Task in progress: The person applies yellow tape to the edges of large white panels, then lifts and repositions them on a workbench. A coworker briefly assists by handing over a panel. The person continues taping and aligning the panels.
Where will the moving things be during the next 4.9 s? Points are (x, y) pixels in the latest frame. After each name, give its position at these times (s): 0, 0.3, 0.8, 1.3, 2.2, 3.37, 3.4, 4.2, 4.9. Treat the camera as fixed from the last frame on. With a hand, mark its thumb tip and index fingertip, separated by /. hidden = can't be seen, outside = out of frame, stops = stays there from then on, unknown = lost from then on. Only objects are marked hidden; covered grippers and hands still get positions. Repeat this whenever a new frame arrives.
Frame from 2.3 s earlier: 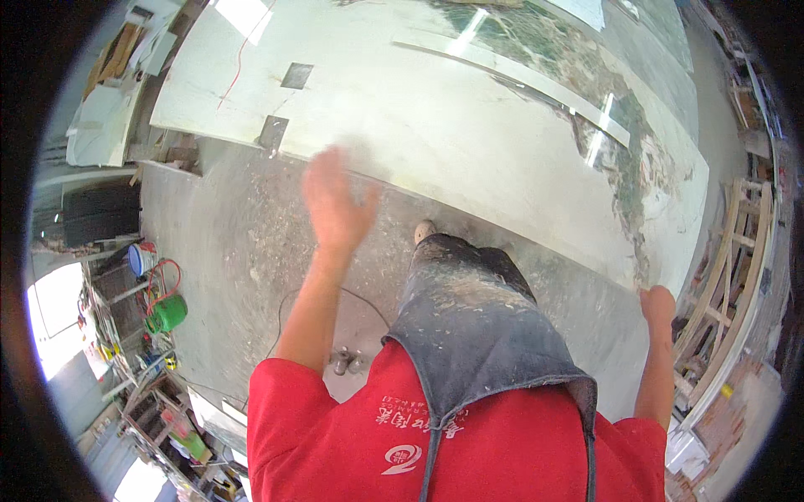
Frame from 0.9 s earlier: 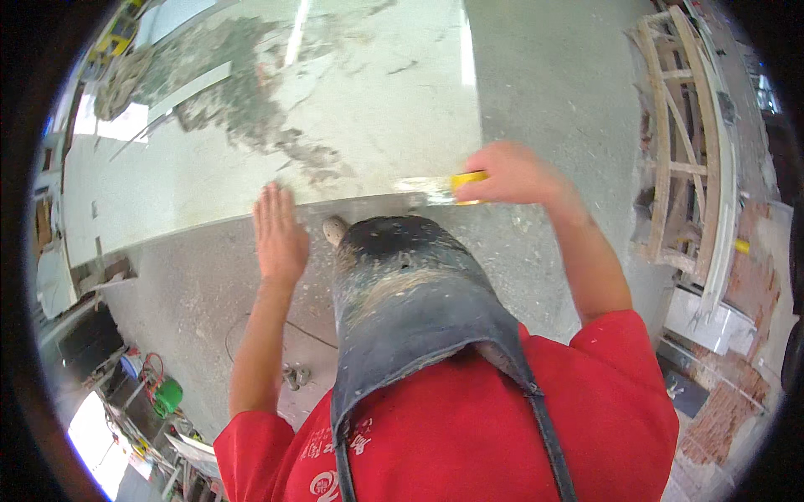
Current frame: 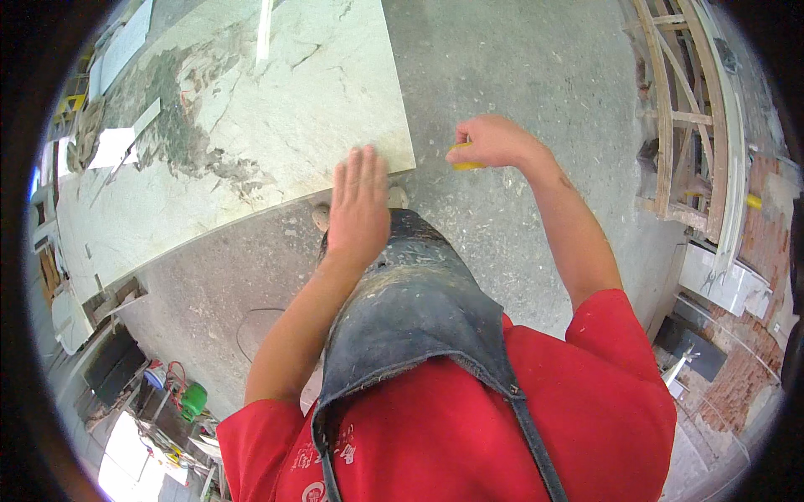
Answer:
yellow tape roll: (465, 157) (463, 159) (479, 166) (485, 171) (450, 168) (498, 159) (501, 147) (264, 71) (249, 79)
slim metal utility knife: (111, 176) (111, 176) (111, 176) (130, 169) (322, 192) (313, 193) (298, 195) (239, 155) (148, 223)
left hand: (377, 200)/(377, 158) (421, 188)/(429, 148) (202, 198)/(193, 190) (131, 161)/(139, 166) (321, 179)/(319, 178) (319, 171)/(319, 180) (298, 168)/(301, 176) (166, 300)/(170, 292) (107, 302)/(109, 295)
right hand: (456, 157)/(466, 147) (459, 162)/(450, 151) (462, 153)/(467, 152) (470, 158)/(475, 155) (436, 160)/(438, 160) (489, 148)/(486, 146) (495, 141)/(492, 138) (285, 82)/(260, 51) (148, 243)/(149, 234)

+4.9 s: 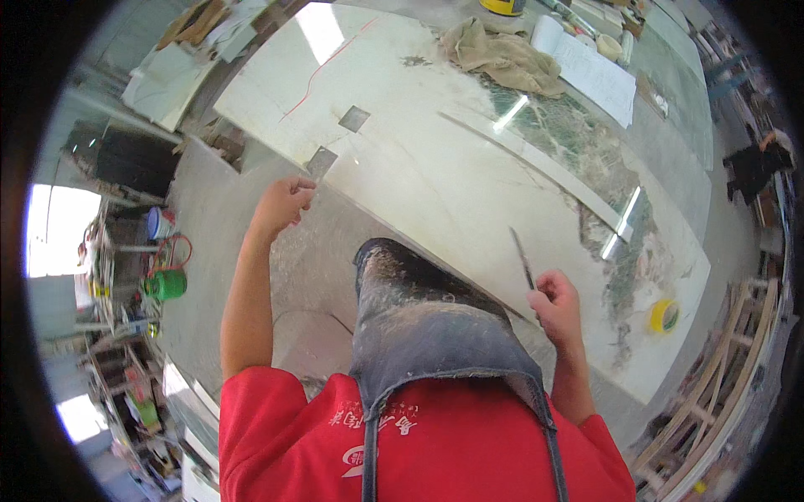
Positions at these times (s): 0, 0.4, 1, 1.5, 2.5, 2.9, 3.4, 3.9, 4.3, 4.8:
slim metal utility knife: (525, 266) (352, 211) (334, 196) (337, 193) (436, 183) stops
left hand: (309, 196)/(312, 190) (330, 171)/(344, 170) (333, 177)/(326, 178) (335, 176)/(330, 178) (301, 166)/(306, 175) (343, 208)/(348, 224) (359, 276)/(372, 285) (351, 225)/(372, 218) (352, 196)/(369, 181) (353, 198)/(376, 177)
right hand: (533, 295)/(538, 290) (344, 229)/(358, 226) (315, 210)/(330, 212) (321, 202)/(336, 202) (324, 185)/(339, 177) (352, 220)/(354, 210) (373, 284)/(380, 278) (411, 312)/(424, 309) (406, 248)/(418, 245) (365, 194)/(380, 187)

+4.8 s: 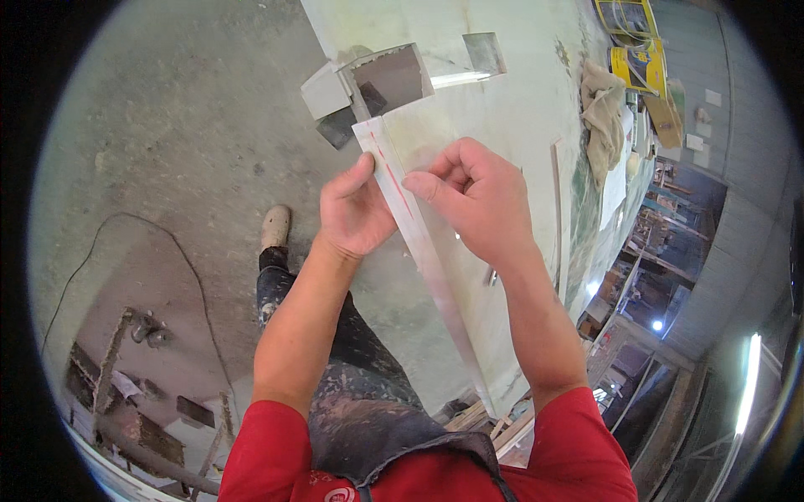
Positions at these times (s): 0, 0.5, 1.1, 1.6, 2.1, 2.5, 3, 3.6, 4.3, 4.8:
left hand: (359, 149)/(405, 133) (363, 153)/(416, 138) (345, 155)/(400, 137) (385, 268)/(437, 255) (429, 312)/(456, 291) (435, 341)/(460, 322) (459, 395)/(480, 384) (467, 395)/(482, 377) (470, 389)/(481, 376) (388, 414)/(398, 400)
right hand: (416, 181)/(441, 183) (389, 135)/(435, 137) (430, 269)/(475, 274) (442, 307)/(476, 309) (470, 360)/(490, 360) (475, 383)/(494, 382) (472, 378)/(480, 359) (483, 407)/(497, 402) (489, 415)/(499, 409) (479, 384)/(486, 377)

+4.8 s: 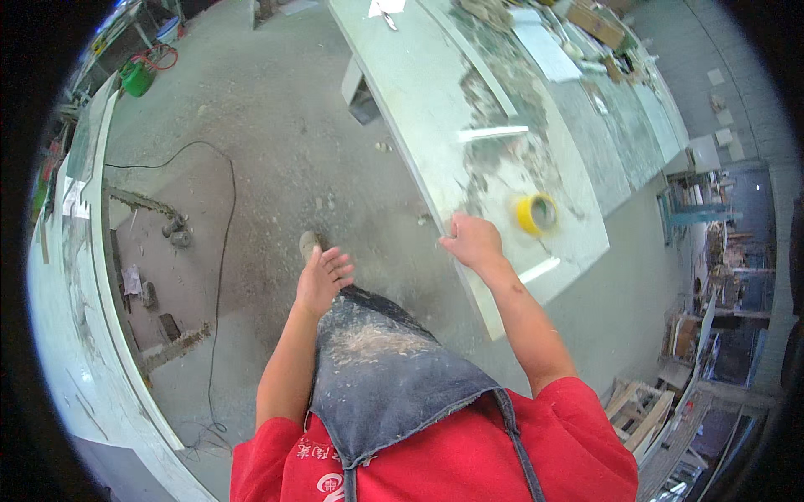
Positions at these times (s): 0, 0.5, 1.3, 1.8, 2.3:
left hand: (316, 248)/(339, 251) (211, 181)/(230, 180) (191, 90)/(205, 88) (204, 26)/(212, 27) (203, 7)/(207, 11)
right hand: (446, 240)/(458, 232) (390, 100)/(404, 96) (338, 16)/(351, 14) (272, 1)/(281, 5) outside

